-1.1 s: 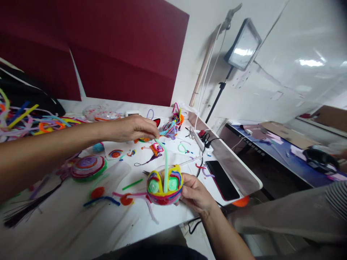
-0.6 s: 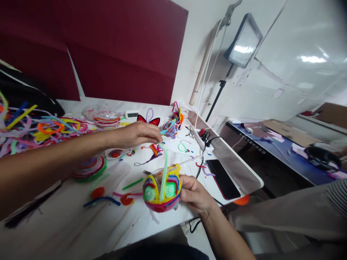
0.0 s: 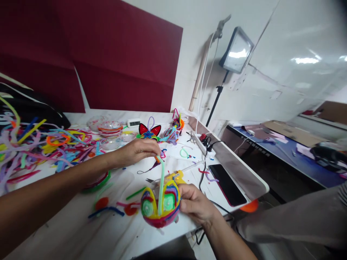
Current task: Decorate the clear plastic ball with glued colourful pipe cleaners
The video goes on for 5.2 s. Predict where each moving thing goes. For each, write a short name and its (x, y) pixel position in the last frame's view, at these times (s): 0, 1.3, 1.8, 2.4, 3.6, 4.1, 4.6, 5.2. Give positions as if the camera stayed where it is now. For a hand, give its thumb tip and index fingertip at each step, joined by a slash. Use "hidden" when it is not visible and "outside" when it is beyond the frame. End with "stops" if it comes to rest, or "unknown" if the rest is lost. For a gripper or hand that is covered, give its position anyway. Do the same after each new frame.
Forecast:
clear plastic ball decorated with colourful pipe cleaners: (160, 204) (152, 213) (156, 208) (147, 197) (133, 183) (127, 192) (126, 197) (125, 176)
pale mint green pipe cleaner: (162, 182) (150, 155) hidden hidden hidden hidden hidden (123, 150)
left hand: (159, 154)/(159, 159) (127, 139)/(131, 140) (62, 134)/(67, 132) (93, 165)/(98, 158) (121, 177)/(123, 180) (114, 183)/(119, 187) (116, 186)/(122, 189) (114, 175)/(115, 174)
right hand: (182, 207)/(174, 204) (173, 217)/(165, 215) (175, 212)/(167, 212) (164, 207)/(159, 206) (161, 177)/(161, 175) (78, 156)/(80, 161) (37, 176)/(40, 178) (129, 150)/(132, 151)

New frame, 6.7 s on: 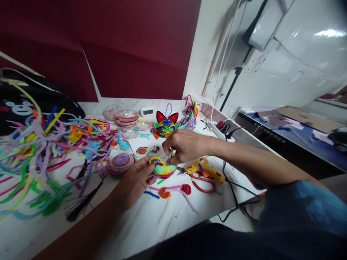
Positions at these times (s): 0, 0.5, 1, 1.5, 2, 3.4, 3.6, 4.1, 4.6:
clear plastic ball decorated with colourful pipe cleaners: (163, 167) (160, 164) (158, 158) (147, 156) (146, 156) (145, 155) (144, 155) (142, 155) (142, 154)
pale mint green pipe cleaner: (169, 158) (165, 155) (161, 152) hidden hidden (150, 155) (149, 155) (146, 148) (148, 145)
left hand: (158, 165)/(157, 161) (155, 161)/(153, 156) (149, 159)/(150, 153) (151, 162)/(145, 150) (150, 160)/(143, 152) (148, 158)/(138, 156) (149, 160)/(140, 154) (144, 158)/(136, 155) (141, 159)/(130, 165)
right hand: (168, 163)/(168, 156) (165, 164)/(156, 151) (162, 161)/(160, 149) (150, 159)/(151, 146) (153, 157)/(149, 149) (151, 150)/(151, 149) (150, 150)/(149, 150) (155, 144)/(154, 142) (150, 145)/(154, 142)

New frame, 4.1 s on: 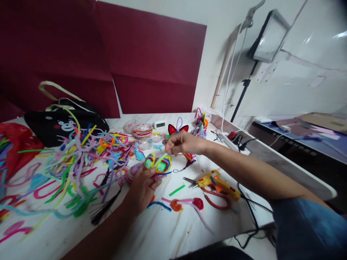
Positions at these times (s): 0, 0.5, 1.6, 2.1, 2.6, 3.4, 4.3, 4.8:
clear plastic ball decorated with colourful pipe cleaners: (157, 165) (157, 164) hidden hidden hidden (155, 171) (161, 173) (164, 173)
pale mint green pipe cleaner: (161, 159) (162, 156) (172, 161) (172, 161) (170, 162) (169, 164) (169, 169) (172, 168)
left hand: (159, 168)/(152, 165) (157, 169)/(147, 174) unknown
right hand: (169, 155)/(168, 153) (164, 156)/(168, 153) (181, 159)/(173, 162) (179, 161)/(171, 161) (178, 162)/(173, 164) (175, 166)/(174, 168) (173, 171)/(180, 166) (182, 163)/(181, 166)

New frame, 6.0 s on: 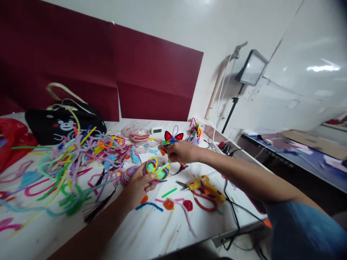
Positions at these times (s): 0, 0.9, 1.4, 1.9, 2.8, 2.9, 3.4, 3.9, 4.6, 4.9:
clear plastic ball decorated with colourful pipe cleaners: (157, 170) (161, 173) (159, 170) (162, 174) (161, 176) (157, 173) (159, 175) (170, 176) (185, 175) (184, 177)
pale mint green pipe cleaner: (163, 167) (169, 172) (172, 155) hidden hidden hidden hidden hidden hidden hidden
left hand: (159, 175)/(154, 168) (163, 178)/(159, 166) (161, 173)/(158, 166) (162, 178)/(160, 168) (154, 185)/(155, 173) (151, 181)/(151, 172) (152, 178)/(155, 169) (157, 180)/(167, 169) (158, 178)/(157, 175) (171, 176)/(171, 169)
right hand: (171, 160)/(170, 161) (176, 168)/(175, 170) (183, 155)/(186, 160) (210, 136)/(205, 135) (117, 134)/(111, 135) (121, 138)/(122, 142) (168, 194)/(151, 158) (173, 193)/(163, 159) (188, 197)/(178, 156) (188, 201)/(176, 158)

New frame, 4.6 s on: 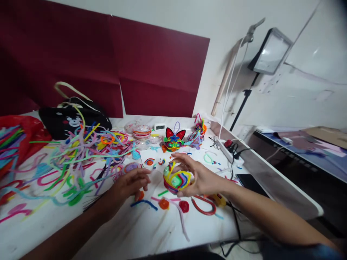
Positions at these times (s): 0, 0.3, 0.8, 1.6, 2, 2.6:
clear plastic ball decorated with colourful pipe cleaners: (178, 178) (178, 179) (175, 188) (163, 203) (152, 218) (148, 219)
left hand: (149, 179)/(151, 174) (163, 177)/(165, 169) (166, 196)/(170, 176) (152, 212)/(156, 184) (140, 227)/(144, 202) (134, 234)/(138, 214)
right hand: (178, 201)/(172, 155) (179, 206)/(170, 158) (178, 220)/(166, 164) (168, 235)/(152, 182) (157, 247)/(142, 198) (157, 239)/(137, 202)

